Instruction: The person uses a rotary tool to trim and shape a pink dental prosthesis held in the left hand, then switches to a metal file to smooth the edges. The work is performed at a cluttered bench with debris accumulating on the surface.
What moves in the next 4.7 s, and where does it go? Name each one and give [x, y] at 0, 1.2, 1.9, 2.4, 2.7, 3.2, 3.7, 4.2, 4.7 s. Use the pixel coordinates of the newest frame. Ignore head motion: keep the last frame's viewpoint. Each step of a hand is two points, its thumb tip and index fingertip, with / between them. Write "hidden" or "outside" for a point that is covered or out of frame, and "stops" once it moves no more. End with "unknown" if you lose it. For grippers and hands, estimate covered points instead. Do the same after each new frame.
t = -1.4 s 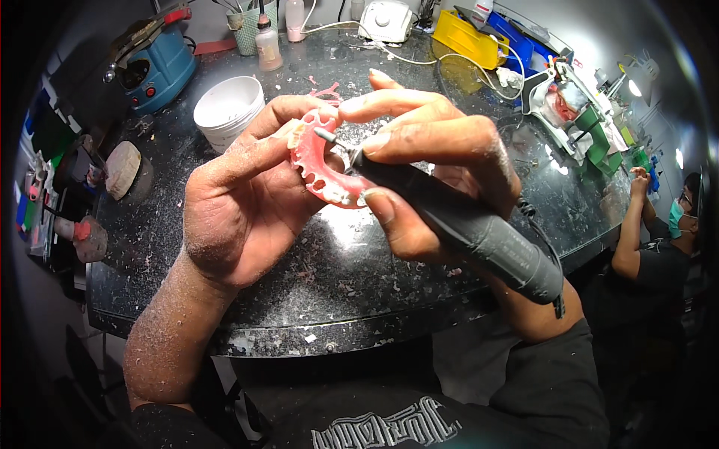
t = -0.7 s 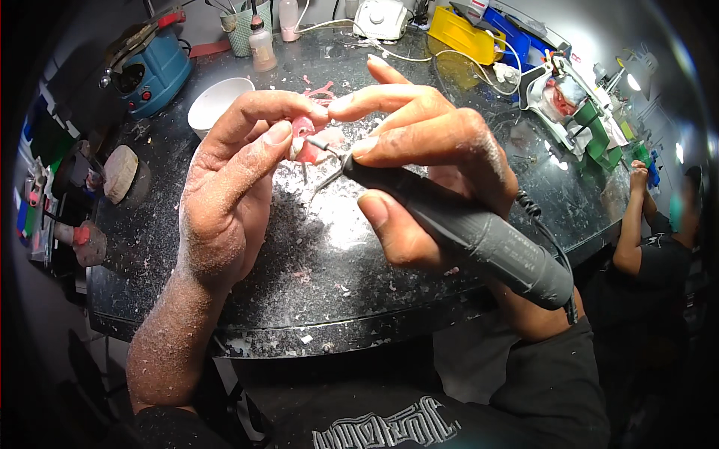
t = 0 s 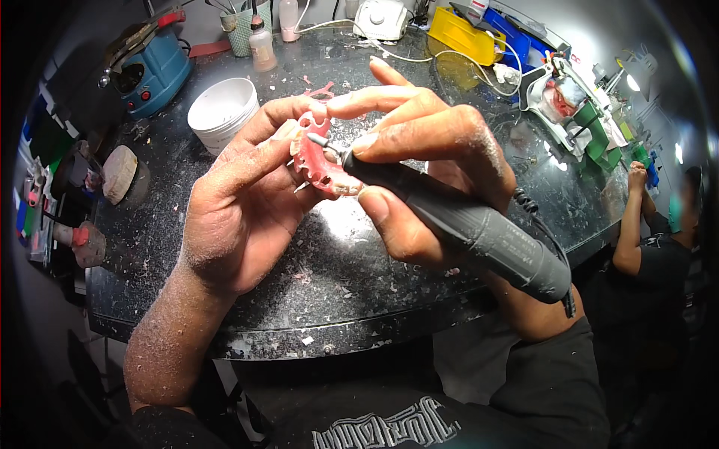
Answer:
pink dental prosthesis: [316, 162] [312, 152] [322, 134] [325, 134] [322, 122] [312, 121] [301, 110] [299, 116] [306, 119]
dark gray rotary tool: [455, 221] [465, 218] [474, 198] [480, 188] [477, 198] [474, 190] [469, 194] [456, 220] [450, 219]
left hand: [268, 135]/[312, 102] [269, 126]/[306, 101] [280, 133]/[298, 100] [287, 135]/[301, 104] [282, 131]/[289, 101] [314, 151]/[311, 94] [313, 156]/[313, 103] [311, 153]/[305, 106] [307, 153]/[299, 109]
right hand: [350, 191]/[363, 150] [359, 176]/[376, 134] [377, 165]/[378, 115] [380, 162]/[382, 113] [378, 162]/[383, 106] [375, 166]/[375, 114] [357, 174]/[368, 128] [343, 189]/[356, 143] [343, 188]/[357, 142]

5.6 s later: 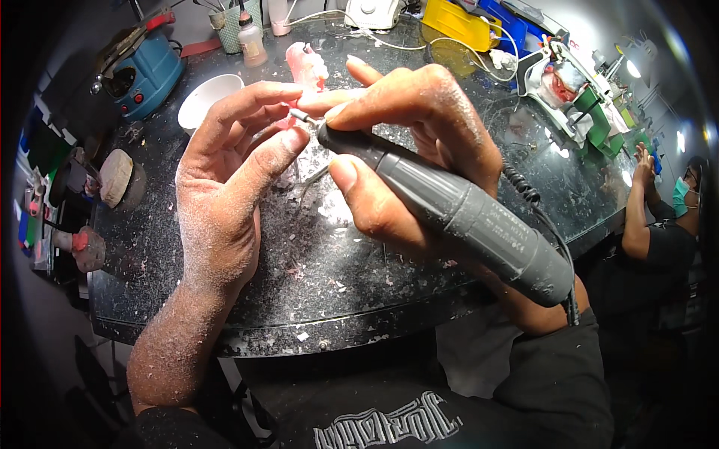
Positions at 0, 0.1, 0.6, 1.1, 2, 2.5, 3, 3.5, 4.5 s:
pink dental prosthesis: [303, 84] [304, 87] [304, 102] [290, 150] [294, 153] [295, 153] [295, 156] stops
dark gray rotary tool: [447, 205] [453, 201] [464, 175] [440, 199] [431, 201] [434, 201] [435, 202] [436, 201] [442, 197]
left hand: [289, 141]/[283, 88] [289, 136]/[286, 84] [243, 111]/[284, 80] [232, 111]/[294, 92] [237, 110]/[300, 90] [239, 112]/[301, 91] [242, 108]/[304, 90] [238, 113]/[312, 95] [249, 108]/[314, 95]
right hand: [329, 175]/[340, 122] [332, 170]/[344, 118] [356, 142]/[370, 77] [333, 183]/[329, 136] [327, 174]/[332, 127] [327, 176]/[331, 129] [323, 186]/[323, 132] [319, 191]/[322, 136] [334, 198]/[325, 148]

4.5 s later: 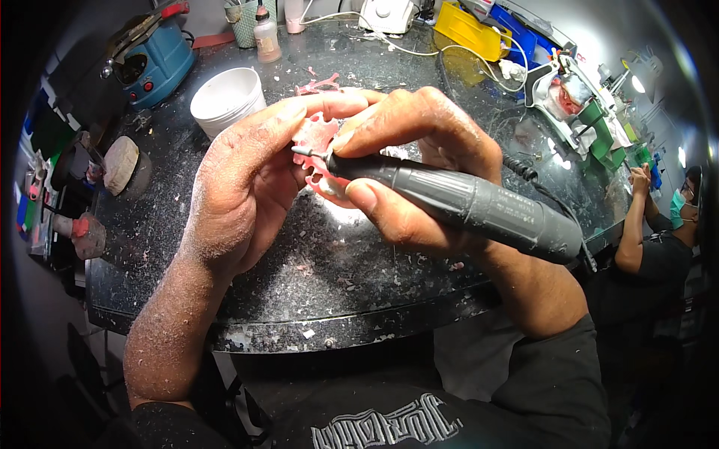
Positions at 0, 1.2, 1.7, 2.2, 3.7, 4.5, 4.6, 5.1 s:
pink dental prosthesis: [318, 155] [322, 165] [340, 85] [322, 85] [335, 93] [333, 99] [333, 98] [322, 91]
dark gray rotary tool: [458, 200] [466, 176] [489, 159] [482, 170] [485, 151] [478, 156] [480, 156] [488, 153]
left hand: [273, 102]/[335, 94] [283, 105]/[332, 98] [297, 115]/[320, 96] [299, 113]/[310, 80] [291, 109]/[309, 93] [303, 112]/[319, 101] [305, 112]/[320, 101] [314, 123]/[308, 81]
right hand: [353, 196]/[350, 146] [352, 141]/[358, 84] [398, 94]/[400, 46] [388, 120]/[395, 71] [388, 108]/[388, 72] [378, 114]/[381, 78] [379, 115]/[381, 80] [392, 110]/[392, 72]

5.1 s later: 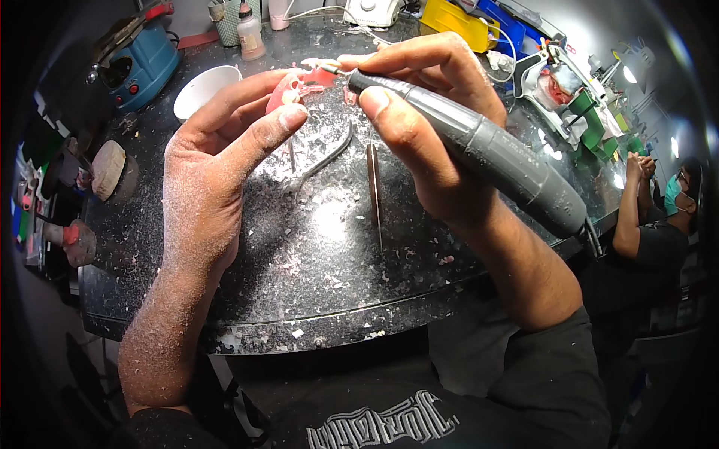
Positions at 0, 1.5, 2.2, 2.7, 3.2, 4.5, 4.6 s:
dark gray rotary tool: [476, 143] [461, 151] [460, 156] [464, 155] [461, 154] [430, 180] [434, 180]
left hand: [295, 118]/[289, 75] [301, 132]/[290, 82] [301, 129]/[292, 81] [296, 115]/[295, 84] [297, 115]/[291, 79] [233, 104]/[284, 91] [236, 103]/[289, 89]
right hand: [375, 101]/[374, 61] [354, 117]/[358, 67] [353, 125]/[356, 72] [359, 128]/[356, 75] [355, 131]/[352, 76] [332, 165]/[321, 116] [332, 165]/[321, 114]

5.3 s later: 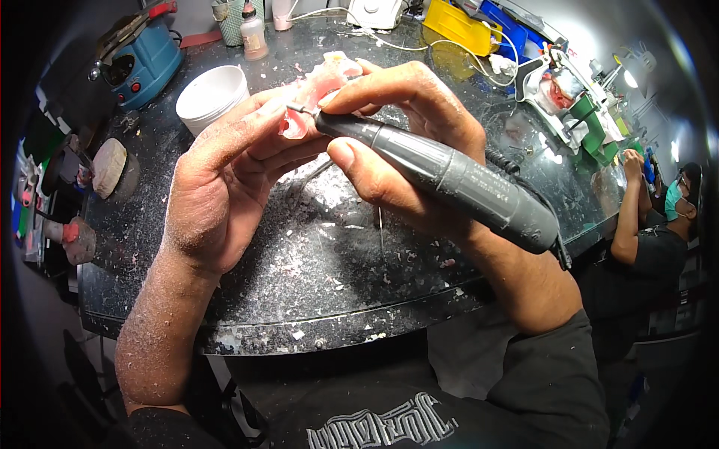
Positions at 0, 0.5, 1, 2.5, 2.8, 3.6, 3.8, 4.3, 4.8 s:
pink dental prosthesis: [316, 93] [315, 94] [307, 72] [271, 82] [274, 81] stops
dark gray rotary tool: [440, 174] [447, 169] [456, 173] [440, 187] stops
left hand: [248, 103]/[296, 92] [248, 106]/[299, 89] [248, 97]/[283, 81] [233, 112]/[283, 88] [234, 110]/[286, 86] [231, 112]/[281, 93] [231, 114]/[280, 95] [233, 110]/[285, 91] [255, 114]/[281, 84]
right hand: [337, 155]/[333, 104] [346, 155]/[338, 105] [352, 151]/[354, 92] [340, 149]/[347, 98] [341, 152]/[348, 97] [338, 152]/[345, 97] [339, 154]/[346, 100] [342, 155]/[347, 105] [339, 149]/[345, 100]

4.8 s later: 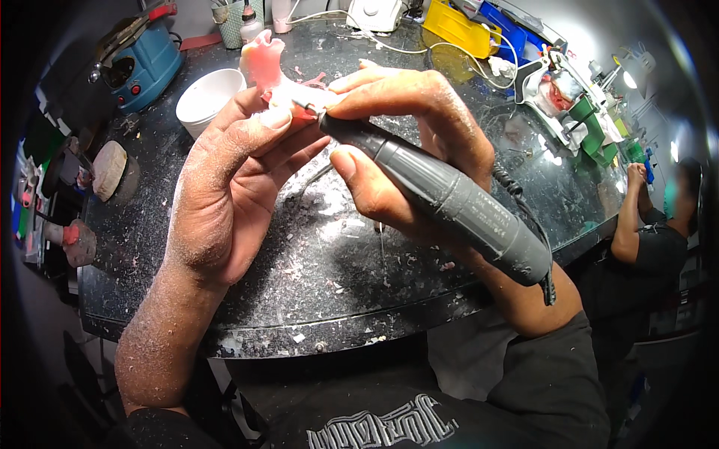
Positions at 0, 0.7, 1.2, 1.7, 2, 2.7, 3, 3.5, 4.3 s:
pink dental prosthesis: [275, 82] [292, 80] [309, 83] [310, 88] [312, 89] [312, 92] [310, 92] [308, 92] [304, 91]
dark gray rotary tool: [442, 191] [451, 185] [452, 180] [451, 176] [451, 175] [459, 174] [456, 172] [456, 180] [457, 179]
left hand: [255, 119]/[280, 88] [256, 115]/[289, 80] [255, 109]/[300, 90] [247, 112]/[296, 93] [255, 112]/[301, 93] [233, 115]/[290, 93] [243, 113]/[295, 92] [237, 112]/[293, 92] [231, 116]/[289, 100]
right hand: [338, 154]/[344, 105] [354, 162]/[346, 105] [345, 154]/[348, 96] [344, 154]/[350, 93] [346, 153]/[350, 93] [362, 164]/[349, 112] [360, 167]/[347, 114] [355, 167]/[343, 114] [349, 164]/[350, 106]

